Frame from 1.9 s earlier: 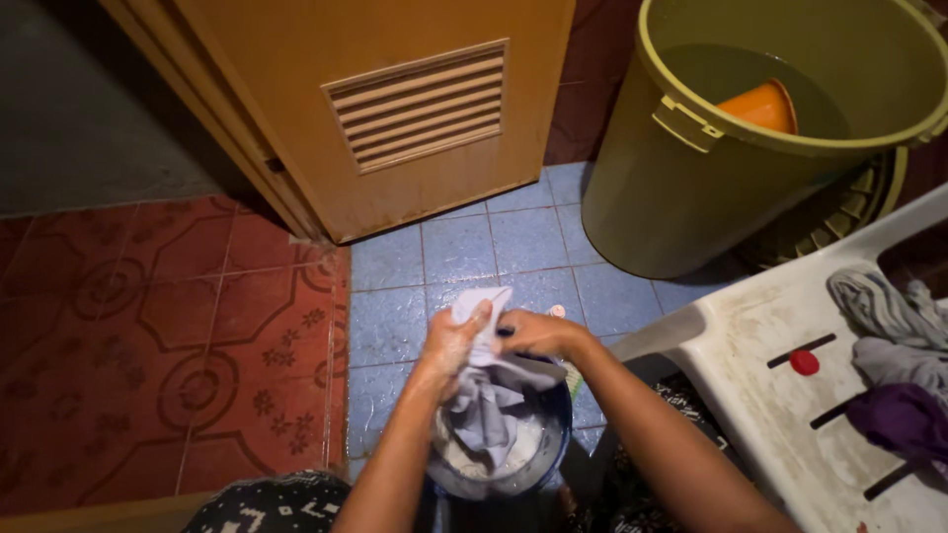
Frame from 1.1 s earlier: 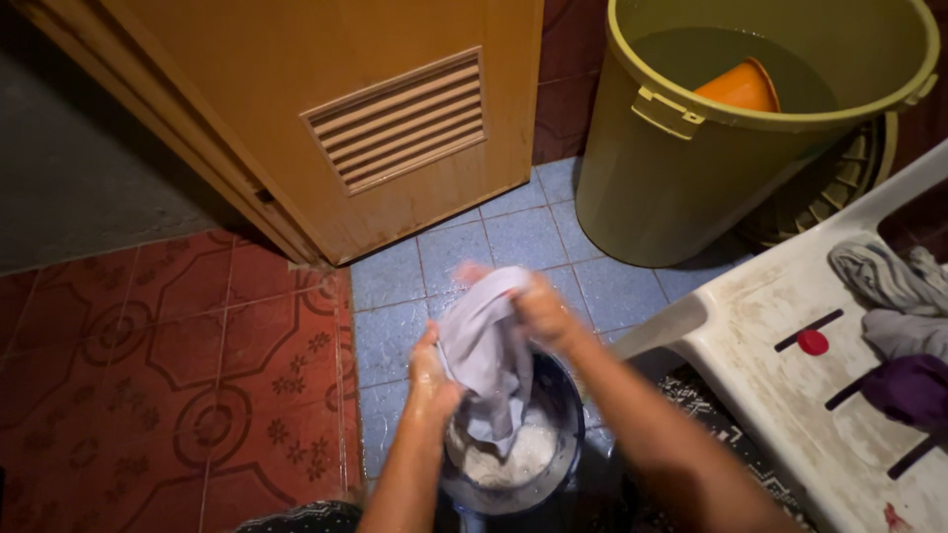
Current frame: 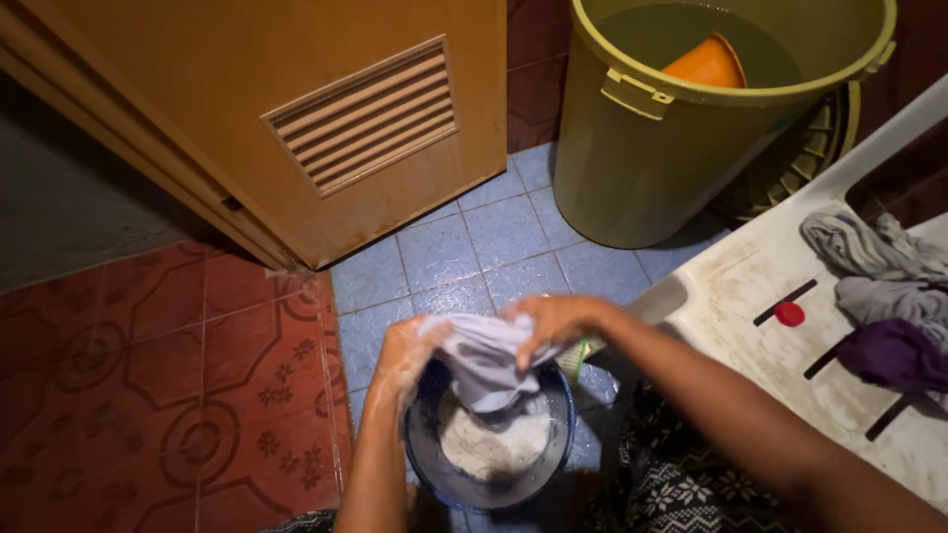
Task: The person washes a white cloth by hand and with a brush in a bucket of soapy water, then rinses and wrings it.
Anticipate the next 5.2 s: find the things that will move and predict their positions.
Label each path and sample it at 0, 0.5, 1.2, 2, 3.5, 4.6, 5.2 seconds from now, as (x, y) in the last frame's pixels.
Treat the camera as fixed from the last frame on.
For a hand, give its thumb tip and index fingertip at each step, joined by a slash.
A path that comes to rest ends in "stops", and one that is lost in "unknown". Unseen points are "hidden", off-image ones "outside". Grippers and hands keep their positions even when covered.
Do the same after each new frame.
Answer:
white cloth: (486, 360) (492, 395) (478, 386) (469, 356) (475, 383) (470, 353) (492, 401)
left hand: (457, 336)/(456, 336) (423, 333)/(456, 327) (442, 304)/(458, 318) (416, 319)/(450, 314) (426, 326)/(464, 323) (438, 308)/(442, 286) (438, 331)/(462, 326)
right hand: (521, 345)/(499, 315) (426, 342)/(422, 328) (476, 348)/(470, 332) (441, 350)/(436, 317) (433, 352)/(441, 347) (506, 353)/(499, 335) (434, 324)/(445, 341)

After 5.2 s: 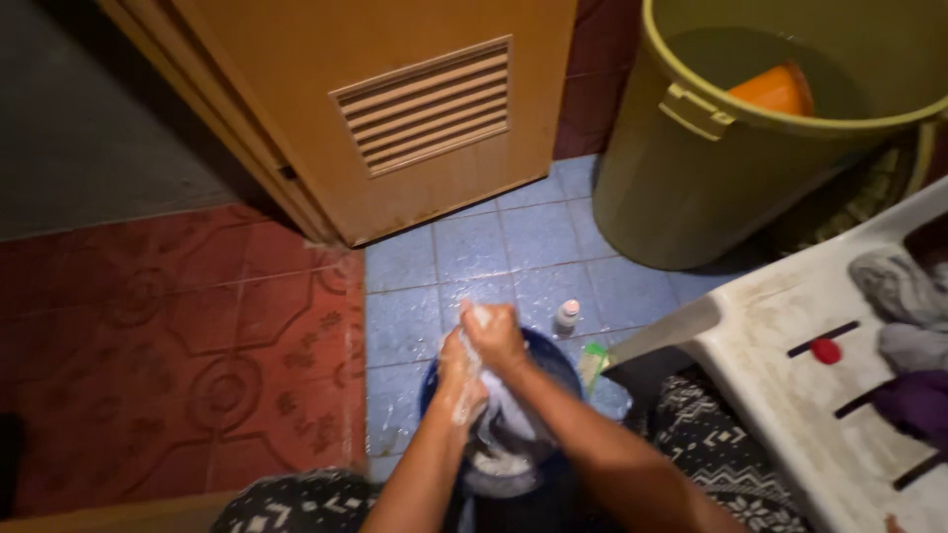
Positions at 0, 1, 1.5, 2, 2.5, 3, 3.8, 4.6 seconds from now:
white cloth: (504, 400) (515, 374) (511, 372) (495, 373) (483, 347) (515, 390) (503, 367) (494, 401)
left hand: (459, 323)/(481, 323) (502, 329)/(500, 322) (436, 329)/(466, 327) (454, 314)/(485, 319) (419, 275)/(434, 272) (457, 326)/(473, 322) (500, 344)/(490, 332) (447, 330)/(466, 324)
right hand: (457, 315)/(466, 334) (520, 366)/(520, 348) (454, 329)/(455, 326) (472, 302)/(481, 311) (512, 353)/(512, 336) (452, 328)/(459, 327) (504, 321)/(510, 317) (450, 331)/(456, 327)

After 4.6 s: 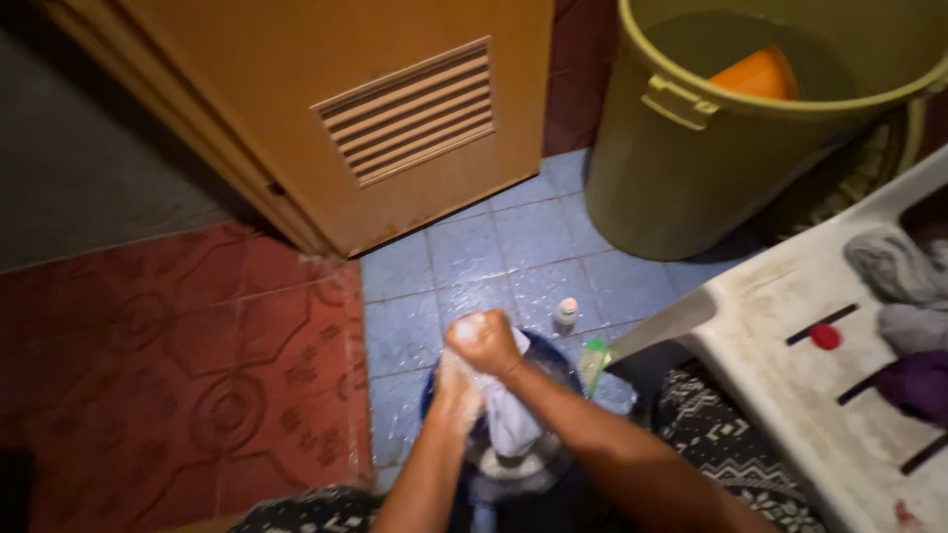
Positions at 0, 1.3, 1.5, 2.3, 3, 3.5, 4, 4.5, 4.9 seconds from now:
white cloth: (501, 400) (489, 357) (491, 356) (513, 368) (505, 350) (512, 378) (504, 331) (507, 345) (524, 398)
left hand: (449, 331)/(468, 324) (445, 306)/(456, 298) (438, 310)/(453, 303) (501, 335)/(513, 328) (460, 320)/(473, 317) (498, 326)/(513, 323) (493, 317)/(512, 303) (505, 336)/(508, 347) (531, 396)/(511, 302)
right hand: (452, 332)/(458, 327) (518, 340)/(514, 310) (520, 342)/(515, 316) (495, 277)/(517, 296) (448, 369)/(453, 356) (466, 308)/(478, 305) (586, 288)/(552, 305) (537, 330)/(530, 319) (511, 381)/(510, 353)

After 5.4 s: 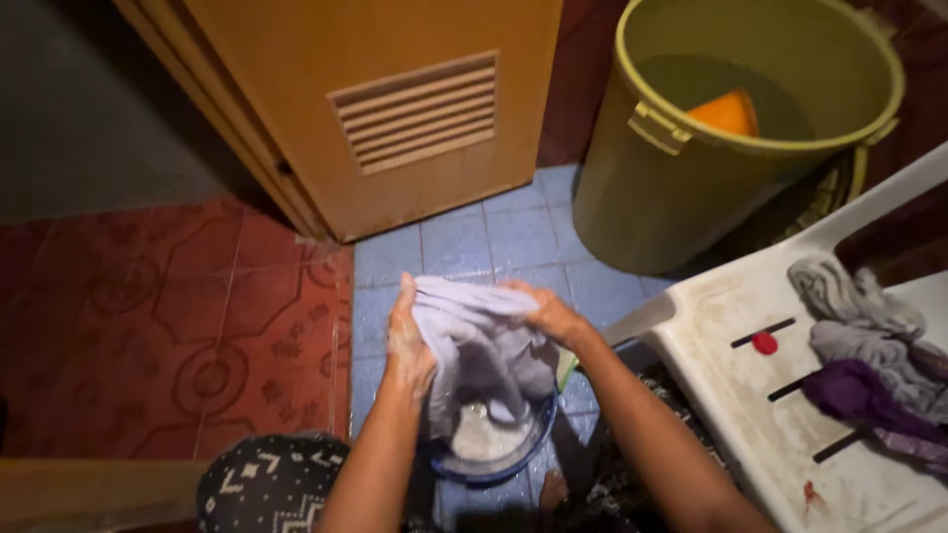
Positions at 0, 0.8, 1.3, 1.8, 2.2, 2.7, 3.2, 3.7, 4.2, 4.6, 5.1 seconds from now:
white cloth: (477, 343) (487, 367) (457, 322) (486, 383) (478, 347) (477, 347) (479, 381) (492, 382) (466, 368) (469, 374) (488, 342)
left hand: (412, 283)/(448, 289) (468, 305)/(488, 316) (414, 269)/(427, 265) (454, 309)/(466, 305) (448, 308)/(457, 305) (425, 308)/(431, 305) (451, 312)/(461, 314) (484, 311)/(483, 315) (454, 289)/(455, 295) (476, 328)/(457, 321) (472, 310)/(449, 289)
right hand: (505, 334)/(497, 309) (473, 288)/(488, 298) (515, 326)/(506, 302) (440, 314)/(453, 302) (484, 289)/(491, 283) (490, 325)/(488, 306) (441, 338)/(446, 333) (493, 348)/(474, 294) (477, 325)/(476, 328) (465, 335)/(463, 328) (488, 276)/(493, 284)

